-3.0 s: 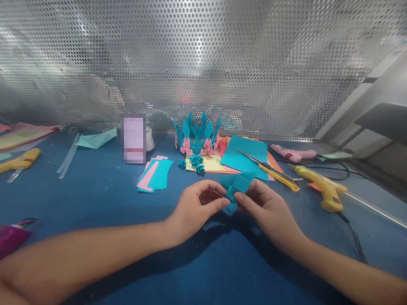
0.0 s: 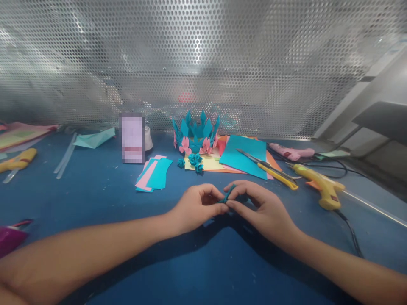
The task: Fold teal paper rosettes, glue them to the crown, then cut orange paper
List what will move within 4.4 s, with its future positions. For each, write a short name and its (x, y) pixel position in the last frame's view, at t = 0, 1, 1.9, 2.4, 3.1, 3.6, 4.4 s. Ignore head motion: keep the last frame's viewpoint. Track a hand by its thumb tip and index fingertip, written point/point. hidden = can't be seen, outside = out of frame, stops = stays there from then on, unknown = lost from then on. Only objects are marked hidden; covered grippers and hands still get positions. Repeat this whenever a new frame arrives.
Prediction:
folded teal paper piece: (227, 197) (228, 195) (229, 199) (227, 189) (216, 184) (221, 192) (216, 203)
left hand: (235, 211)/(222, 202) (228, 198)/(219, 199) (227, 204)/(224, 197) (228, 200)/(218, 191) (222, 185)/(217, 183) (232, 198)/(223, 193) (226, 191)/(217, 196)
right hand: (230, 200)/(231, 204) (235, 191)/(236, 187) (231, 197)/(231, 197) (234, 190)/(238, 178) (238, 193)/(242, 186) (233, 198)/(237, 205) (227, 208)/(229, 209)

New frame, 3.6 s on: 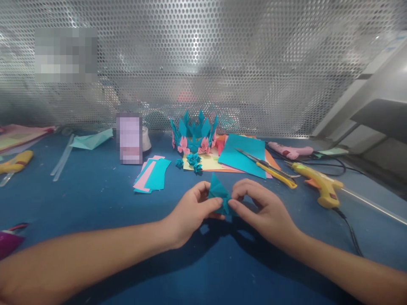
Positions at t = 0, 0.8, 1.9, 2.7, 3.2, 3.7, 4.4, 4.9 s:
folded teal paper piece: (219, 193) (214, 204) (214, 209) (213, 211) (214, 210) (216, 212) (217, 210) (215, 202)
left hand: (230, 199)/(221, 194) (224, 192)/(215, 196) (227, 196)/(224, 198) (228, 197)/(223, 199) (226, 197)/(225, 198) (227, 200)/(225, 201) (233, 212)/(225, 204) (229, 210)/(213, 191)
right hand: (231, 199)/(236, 206) (225, 209)/(227, 210) (226, 206)/(230, 206) (226, 208)/(222, 211) (227, 204)/(230, 208) (228, 202)/(232, 208) (226, 204)/(233, 208) (227, 201)/(231, 206)

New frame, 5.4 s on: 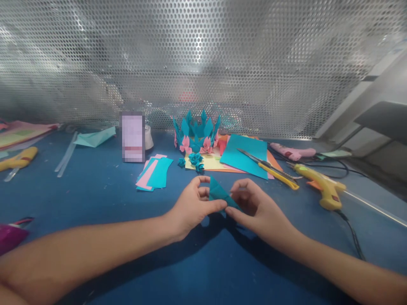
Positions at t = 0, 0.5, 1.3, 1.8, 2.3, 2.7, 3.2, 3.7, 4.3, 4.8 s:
folded teal paper piece: (220, 195) (219, 194) (225, 201) (226, 201) (227, 205) (230, 209) (232, 216) (230, 214) (226, 212) (229, 209)
left hand: (230, 203)/(213, 183) (226, 199)/(212, 182) (228, 208)/(231, 196) (232, 209)/(230, 197) (230, 210)/(232, 198) (230, 214)/(230, 202) (228, 219)/(229, 212) (229, 221)/(229, 199) (232, 205)/(218, 191) (233, 194)/(226, 188)
right hand: (226, 208)/(232, 195) (226, 205)/(233, 203) (228, 202)/(242, 223) (225, 209)/(239, 222) (227, 203)/(243, 227) (235, 194)/(242, 226) (230, 200)/(241, 217) (228, 206)/(239, 216) (226, 207)/(235, 211) (239, 204)/(238, 211)

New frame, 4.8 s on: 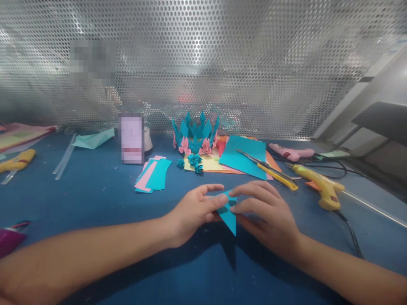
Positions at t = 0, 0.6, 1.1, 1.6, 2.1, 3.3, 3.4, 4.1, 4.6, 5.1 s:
folded teal paper piece: (227, 211) (223, 209) (222, 210) (223, 215) (223, 217) (223, 219) (222, 219) (223, 220) (219, 219) (218, 217)
left hand: (231, 196)/(224, 189) (228, 197)/(225, 195) (226, 197)/(218, 193) (231, 207)/(227, 198) (228, 203)/(226, 202) (228, 200)/(224, 204) (228, 200)/(223, 205) (228, 202)/(224, 202) (234, 211)/(226, 201) (231, 206)/(223, 198)
right hand: (238, 206)/(236, 212) (234, 197)/(229, 189) (235, 200)/(230, 189) (239, 200)/(234, 196) (240, 200)/(232, 198) (234, 208)/(227, 204) (234, 208)/(227, 205) (235, 206)/(227, 203) (232, 206)/(225, 204) (233, 210)/(221, 203)

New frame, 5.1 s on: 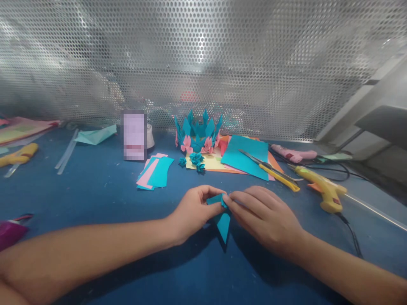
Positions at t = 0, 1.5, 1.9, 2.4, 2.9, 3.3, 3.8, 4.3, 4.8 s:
folded teal paper piece: (222, 216) (217, 207) (217, 210) (221, 211) (223, 212) (223, 210) (226, 220) (226, 226) (229, 228)
left hand: (235, 205)/(226, 197) (232, 206)/(225, 192) (230, 207)/(225, 194) (228, 207)/(224, 191) (229, 197)/(225, 191) (229, 200)/(226, 194) (234, 209)/(226, 200) (235, 217)/(225, 204) (243, 220)/(225, 205)
right hand: (237, 209)/(225, 202) (236, 205)/(223, 198) (236, 210)/(222, 201) (236, 211)/(223, 199) (238, 207)/(223, 198) (234, 197)/(235, 195) (234, 201)/(236, 209) (233, 204)/(239, 218) (231, 202)/(245, 220)

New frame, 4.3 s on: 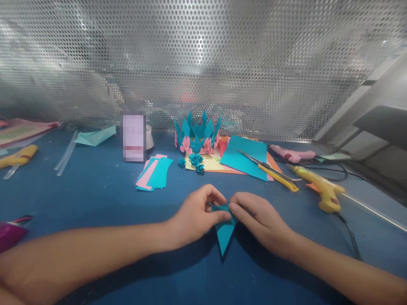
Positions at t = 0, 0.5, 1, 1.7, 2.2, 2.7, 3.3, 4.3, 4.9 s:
folded teal paper piece: (225, 226) (227, 228) (229, 211) (223, 204) (221, 195) (218, 194) (221, 199) (221, 210) (220, 205)
left hand: (233, 218)/(224, 205) (241, 220)/(224, 206) (233, 204)/(227, 193) (228, 192)/(218, 196) (219, 183)/(213, 185) (216, 181)/(207, 178) (219, 193)/(227, 190) (226, 201)/(234, 199) (231, 202)/(230, 190)
right hand: (231, 204)/(237, 218) (229, 203)/(243, 220) (232, 205)/(244, 218) (230, 205)/(234, 212) (234, 201)/(230, 191) (237, 199)/(233, 194) (233, 204)/(232, 203) (230, 209)/(228, 212) (229, 211)/(228, 213)

